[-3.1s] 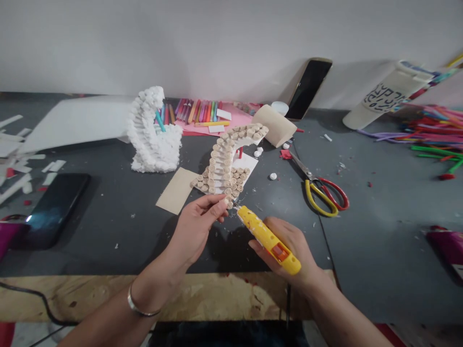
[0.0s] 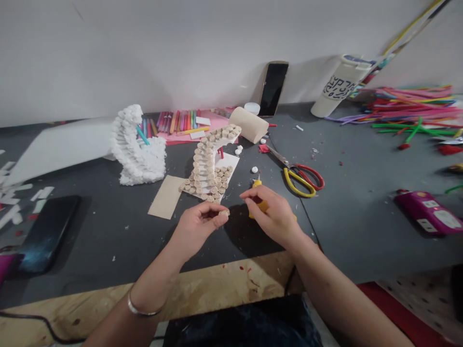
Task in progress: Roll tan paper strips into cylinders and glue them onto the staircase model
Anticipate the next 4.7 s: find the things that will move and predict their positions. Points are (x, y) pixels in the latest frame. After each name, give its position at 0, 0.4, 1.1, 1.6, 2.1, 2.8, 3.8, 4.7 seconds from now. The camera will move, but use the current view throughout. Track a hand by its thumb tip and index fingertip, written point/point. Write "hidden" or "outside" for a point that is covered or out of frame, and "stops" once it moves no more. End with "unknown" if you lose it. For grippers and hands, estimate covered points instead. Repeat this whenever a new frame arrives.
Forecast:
yellow hot glue gun: (260, 202) (260, 202) (260, 202) (260, 202) (260, 202) (265, 205) (305, 192) (251, 228)
small tan paper coil: (226, 212) (203, 250) (210, 243) (211, 245) hidden hidden hidden (202, 199)
left hand: (229, 215)/(228, 213) (205, 249)/(203, 261) (208, 240)/(206, 249) (210, 241)/(208, 251) (206, 243)/(208, 252) (209, 242)/(207, 254) (229, 205)/(235, 202) (199, 199)/(206, 191)
right hand: (249, 201)/(242, 200) (247, 199)/(248, 204) (250, 200)/(250, 206) (249, 201)/(249, 207) (247, 202)/(247, 207) (268, 219)/(272, 194) (304, 199)/(288, 199) (239, 241)/(237, 242)

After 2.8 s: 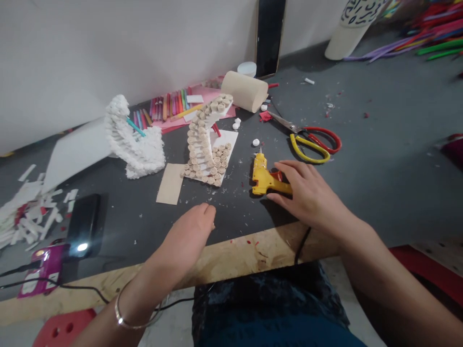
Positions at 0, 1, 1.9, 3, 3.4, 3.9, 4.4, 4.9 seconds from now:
yellow hot glue gun: (265, 179) (306, 157) (256, 203) (258, 200) (259, 200) (260, 201) (262, 200) (273, 184)
left hand: (211, 222)/(209, 233) (222, 185)/(230, 180) (187, 183)/(196, 174) (191, 181)/(199, 178) (191, 179)/(199, 177) (191, 179)/(199, 178) (188, 178)/(198, 178) (185, 175)/(194, 181)
right hand: (270, 193)/(272, 166) (304, 166)/(288, 169) (232, 219)/(233, 220) (228, 209)/(243, 218) (230, 210)/(245, 219) (229, 210)/(246, 220) (231, 207)/(248, 218) (241, 193)/(253, 202)

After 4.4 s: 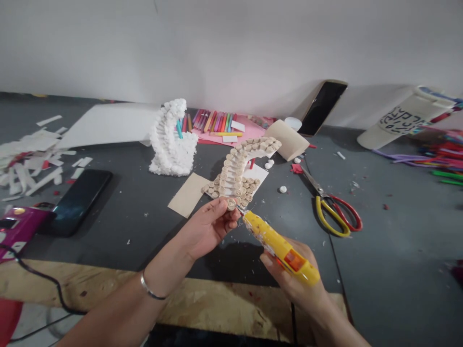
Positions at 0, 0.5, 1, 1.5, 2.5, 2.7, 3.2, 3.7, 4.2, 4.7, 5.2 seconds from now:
yellow hot glue gun: (281, 249) (294, 236) (304, 230) (289, 240) (293, 238) stops
small tan paper coil: (231, 204) (230, 203) (240, 214) (253, 229) (261, 237) (294, 221) (274, 172) (254, 175) stops
left hand: (229, 201)/(234, 203) (228, 198)/(230, 206) (238, 212)/(241, 213) (252, 228)/(252, 229) (256, 238)/(256, 236) (261, 238)/(260, 236) (274, 277)/(250, 277) (270, 268)/(248, 274) (268, 265)/(247, 273) (268, 264)/(247, 273) (257, 254)/(256, 233)
right hand: (262, 249)/(274, 268) (273, 238)/(281, 252) (290, 243)/(303, 242) (275, 242)/(274, 227) unknown

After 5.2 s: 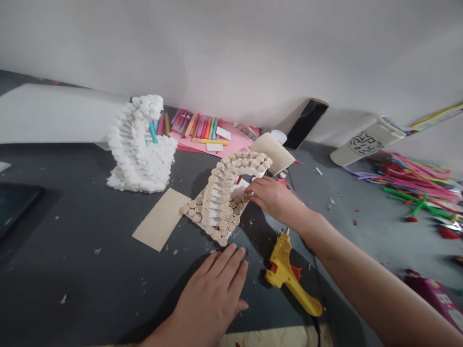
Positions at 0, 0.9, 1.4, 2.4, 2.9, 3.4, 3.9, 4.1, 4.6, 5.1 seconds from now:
tan paper sheet: (161, 220) (161, 220) (161, 220) (161, 220) (168, 213) (218, 308) (253, 314) (239, 312) (234, 316) (243, 302)
left hand: (248, 293)/(246, 265) (244, 295)/(242, 261) (243, 293)/(243, 261) (236, 269)/(225, 273) (169, 228)/(163, 204) (223, 337)/(223, 262) (238, 318)/(247, 310) (217, 330)/(228, 325) (199, 328)/(215, 325) (224, 340)/(229, 305)

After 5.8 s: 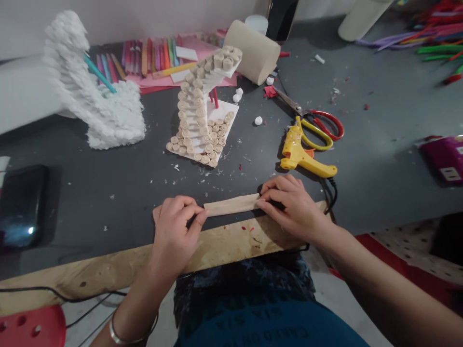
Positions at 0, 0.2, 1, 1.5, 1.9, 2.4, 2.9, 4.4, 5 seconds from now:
left hand: (204, 209)/(205, 217) (204, 212)/(204, 218) (206, 211)/(201, 222) (234, 231)/(242, 213) (250, 247)/(243, 212) (235, 242)/(232, 212) (214, 221)/(215, 217) (223, 211)/(221, 216) (215, 205)/(209, 213)
right hand: (259, 202)/(261, 207) (258, 201)/(263, 206) (255, 201)/(267, 207) (256, 200)/(266, 204) (261, 202)/(260, 198) (266, 219)/(252, 207) (262, 215)/(257, 210) (248, 208)/(245, 210) (253, 201)/(257, 205)

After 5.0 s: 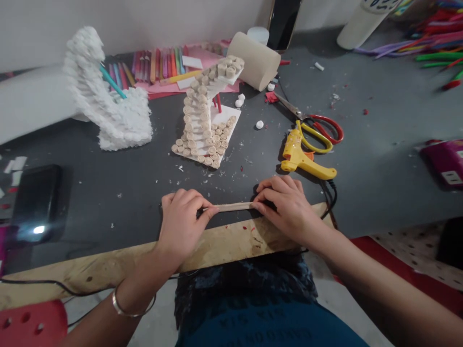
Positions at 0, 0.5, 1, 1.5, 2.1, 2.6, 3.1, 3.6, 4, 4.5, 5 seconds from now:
tan paper sheet: (234, 206) (233, 205) (232, 205) (235, 202) (231, 200) (229, 196) (229, 196) (227, 196) (233, 197) (228, 196) (226, 173)
left hand: (217, 205)/(211, 213) (217, 203)/(204, 210) (218, 211)/(218, 207) (218, 199)/(217, 205) (219, 196)/(216, 204) (218, 192)/(217, 196) (214, 197)/(221, 198) (206, 200)/(215, 200) (209, 203)/(209, 206) (211, 196)/(212, 199) (209, 173)/(211, 175)
right hand: (254, 202)/(258, 205) (253, 201)/(263, 204) (254, 206)/(251, 204) (254, 199)/(251, 201) (247, 199)/(248, 200) (245, 192)/(241, 195) (252, 198)/(238, 196) (256, 202)/(241, 198) (267, 209)/(253, 202) (247, 193)/(248, 192) (253, 171)/(243, 173)

